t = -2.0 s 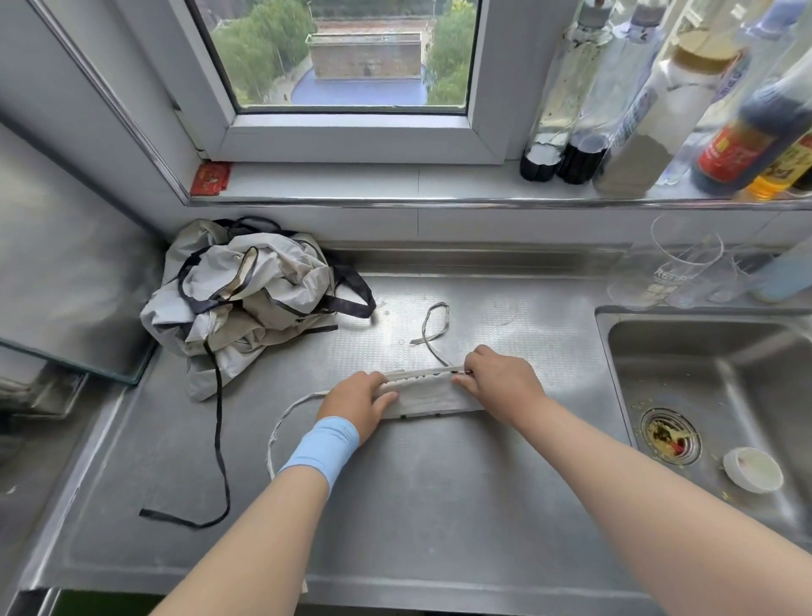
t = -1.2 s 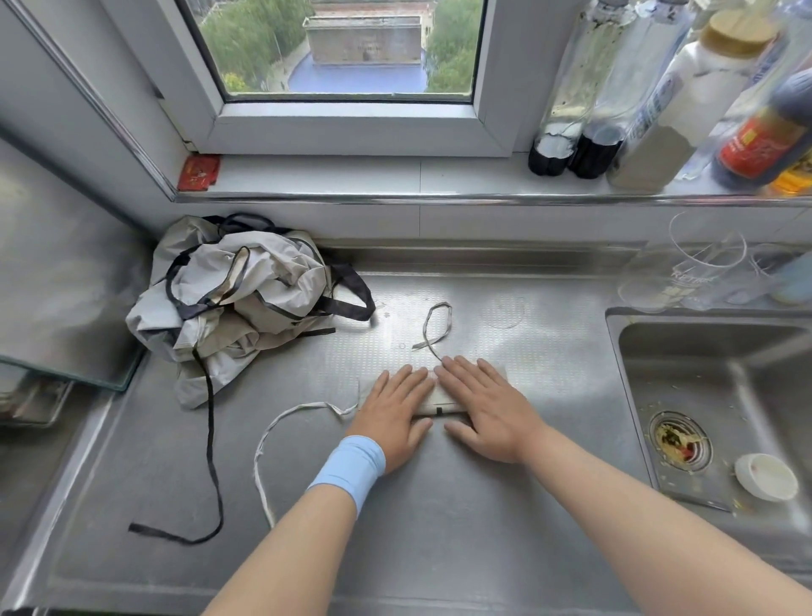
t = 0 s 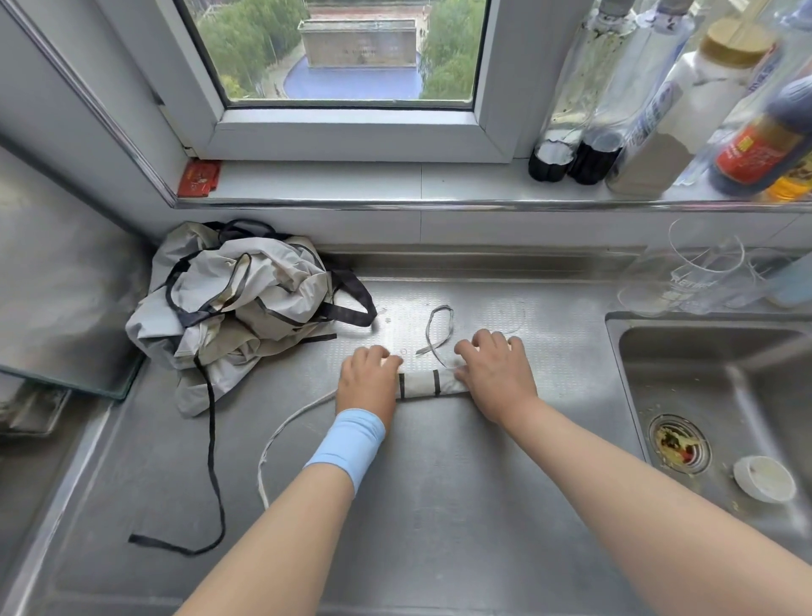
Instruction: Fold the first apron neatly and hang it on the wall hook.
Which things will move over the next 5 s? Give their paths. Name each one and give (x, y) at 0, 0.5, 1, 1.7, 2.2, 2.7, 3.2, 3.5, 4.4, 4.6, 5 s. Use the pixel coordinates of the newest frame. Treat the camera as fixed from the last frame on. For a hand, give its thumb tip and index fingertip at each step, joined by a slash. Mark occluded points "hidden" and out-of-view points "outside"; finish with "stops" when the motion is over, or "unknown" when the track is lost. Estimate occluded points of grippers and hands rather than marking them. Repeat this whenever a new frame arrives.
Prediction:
cream apron with white ties: (424, 384) (432, 381) (413, 394) (245, 456) (176, 513) (180, 435) (177, 380) (139, 393) (45, 377) (73, 388) (133, 409)
left hand: (385, 376)/(400, 371) (417, 402)/(427, 363) (385, 399)/(405, 387) (234, 498)/(264, 469) (159, 536)/(190, 487) (170, 434)/(221, 428) (185, 398)/(196, 375) (124, 383)/(167, 370) (53, 366)/(71, 343) (98, 418)/(100, 345) (131, 433)/(151, 391)
right hand: (464, 376)/(468, 362) (459, 391)/(445, 362) (441, 381)/(440, 382) (296, 457)/(258, 397) (217, 466)/(213, 450) (191, 423)/(195, 424) (145, 362)/(183, 354) (156, 376)/(155, 376) (134, 357)/(115, 379) (91, 398)/(114, 425) (64, 334)/(68, 363)

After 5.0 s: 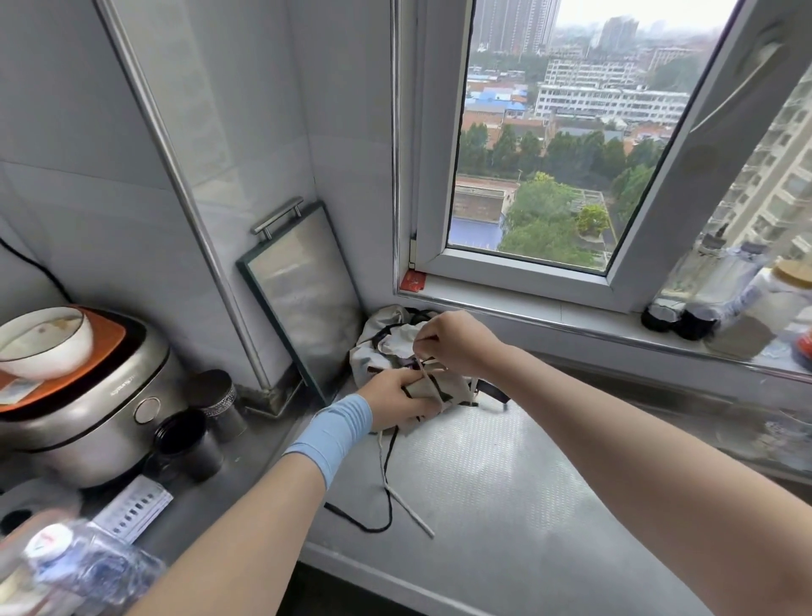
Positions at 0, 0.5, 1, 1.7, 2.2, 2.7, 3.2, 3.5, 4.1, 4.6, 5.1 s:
cream apron with white ties: (438, 387) (411, 370) (426, 390) (425, 400) (441, 400) (500, 444) (491, 490) (500, 504) (509, 517) (509, 520) (506, 514)
left hand: (436, 400)/(441, 383) (401, 337)/(419, 359) (425, 366)/(429, 380) (411, 374)/(416, 356) (426, 377)/(438, 374) (485, 447)/(496, 431) (486, 477)/(487, 473) (491, 491)/(495, 495) (495, 485)/(502, 500) (504, 486)/(511, 492) (490, 496)/(495, 484)
right hand: (422, 341)/(418, 355) (436, 367)/(424, 360) (457, 385)/(460, 397) (427, 354)/(433, 358) (454, 410)/(455, 419) (491, 421)/(477, 444) (487, 497)/(480, 467) (506, 484)/(520, 483) (530, 482)/(529, 491) (506, 473)/(494, 474) (503, 480)/(522, 499)

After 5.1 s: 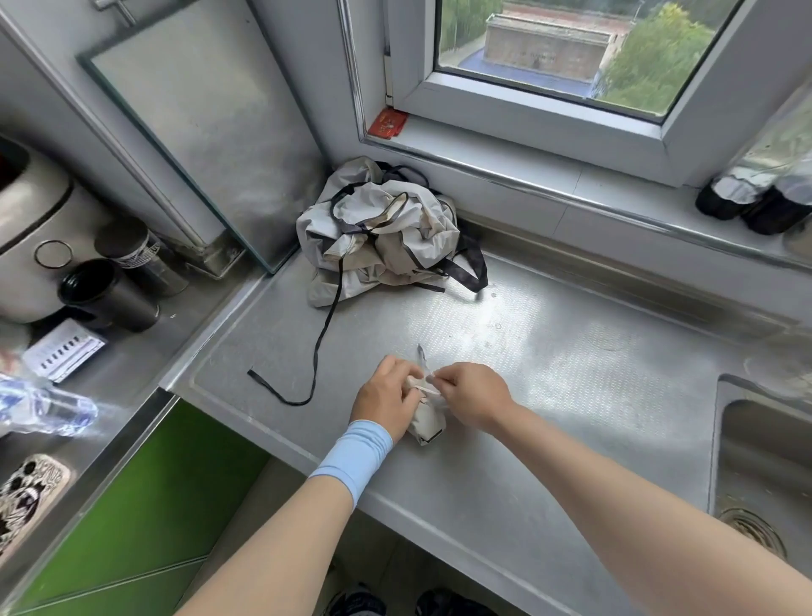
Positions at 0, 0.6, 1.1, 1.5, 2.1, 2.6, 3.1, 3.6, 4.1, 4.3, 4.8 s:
cream apron with white ties: (426, 411) (425, 412) (411, 408) (412, 408) (406, 404) (406, 401) (421, 406) (417, 410) (413, 413) (414, 411) (418, 409)
left hand: (413, 391)/(422, 380) (433, 380)/(437, 361) (354, 389)/(375, 404) (391, 410)/(388, 423) (365, 413)/(362, 429) (385, 401)/(367, 419) (422, 380)/(425, 388) (415, 374)/(417, 383) (407, 373)/(410, 390) (406, 369)/(414, 384) (417, 380)/(419, 386)
right hand: (433, 377)/(449, 400) (431, 380)/(442, 393) (436, 389)/(437, 397) (438, 398)/(444, 405) (421, 396)/(428, 401) (429, 394)/(434, 401) (438, 398)/(442, 407) (415, 374)/(423, 385) (406, 386)/(414, 383) (409, 378)/(409, 384) (436, 394)/(442, 406)

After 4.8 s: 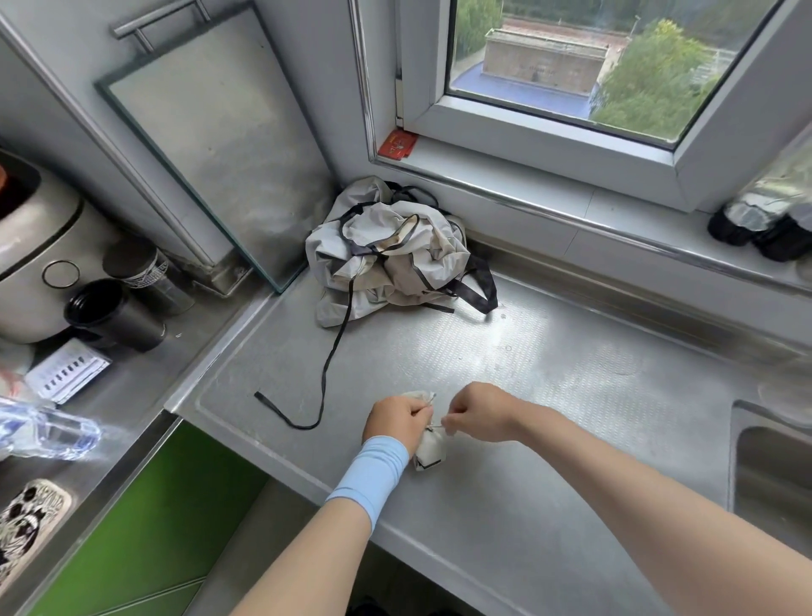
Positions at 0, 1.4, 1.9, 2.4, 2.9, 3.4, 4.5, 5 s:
cream apron with white ties: (430, 436) (430, 436) (430, 429) (416, 421) (413, 424) (415, 424) (307, 229) outside
left hand: (428, 406)/(430, 411) (427, 407)/(428, 424) (409, 405)/(417, 420) (391, 414)/(396, 428) (379, 412)/(385, 424) (429, 433)/(396, 411) (309, 261)/(300, 216) outside
right hand: (449, 421)/(455, 433) (432, 425)/(431, 427) (445, 408)/(457, 419) (445, 410)/(458, 422) (443, 411)/(447, 423) (422, 405)/(388, 372) (332, 224)/(320, 214) outside

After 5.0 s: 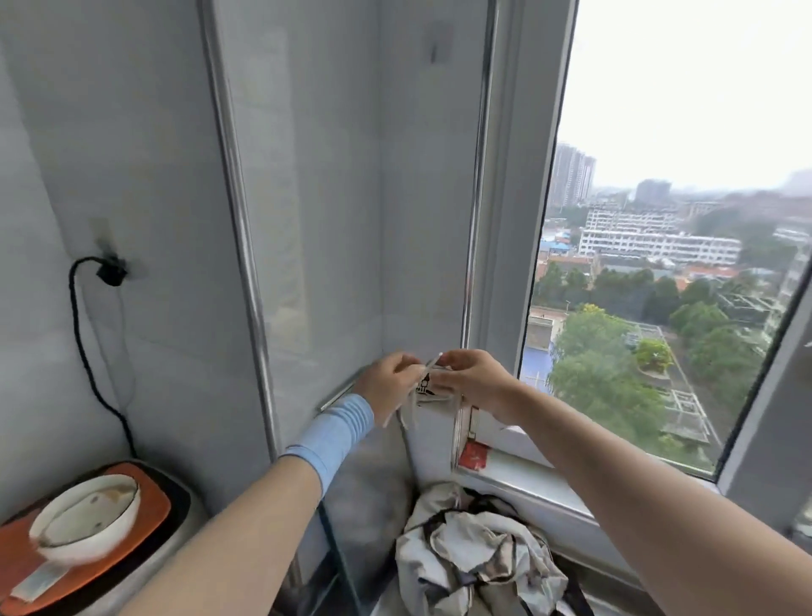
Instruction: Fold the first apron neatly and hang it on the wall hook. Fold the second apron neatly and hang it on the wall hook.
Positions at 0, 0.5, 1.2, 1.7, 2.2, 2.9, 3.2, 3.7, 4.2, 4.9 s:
cream apron with white ties: (429, 385) (431, 228) (427, 89) (432, 98) (429, 114) stops
grey apron with black trim: (488, 559) (488, 559) (488, 559) (488, 559) (488, 559) (488, 559) (488, 559) (488, 559) (482, 557) outside
left hand: (426, 373)/(426, 373) (431, 221)/(424, 210) (410, 59)/(412, 71) (415, 72)/(417, 85) (417, 106)/(420, 120) (403, 103)/(406, 96) (440, 216)/(440, 220) (454, 509)/(461, 500) (455, 590)/(460, 547) (490, 532)/(522, 545)
right hand: (431, 380)/(432, 381) (434, 199)/(423, 203) (435, 43)/(426, 68) (443, 70)/(441, 74) (440, 85)/(431, 98) (446, 111)/(444, 93) (459, 233)/(450, 240) (488, 545)/(473, 533) (495, 568)/(498, 565) (536, 549)/(513, 487)

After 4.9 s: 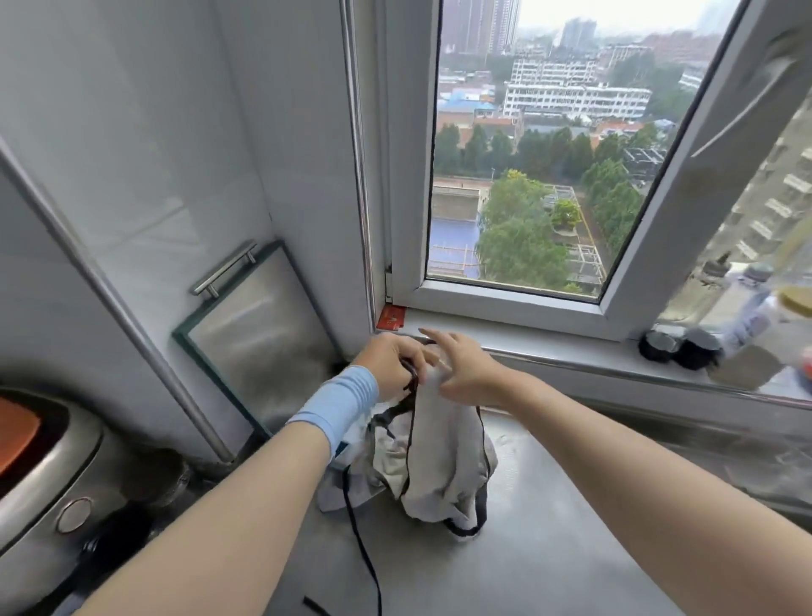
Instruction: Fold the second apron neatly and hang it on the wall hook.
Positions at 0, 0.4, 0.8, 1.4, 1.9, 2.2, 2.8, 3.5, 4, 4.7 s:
grey apron with black trim: (438, 445) (469, 452) (506, 485) outside hidden outside (558, 525) (515, 518) (529, 561) (547, 578)
left hand: (398, 379)/(425, 384) (426, 386)/(417, 364) (431, 370)/(447, 373) (242, 282)/(240, 310) outside (324, 436)/(305, 452) (484, 344)/(456, 311) (529, 568)/(502, 520) outside outside
right hand: (442, 385)/(421, 337) (436, 379)/(452, 365) (496, 421)/(502, 389) (639, 387)/(610, 387) unknown

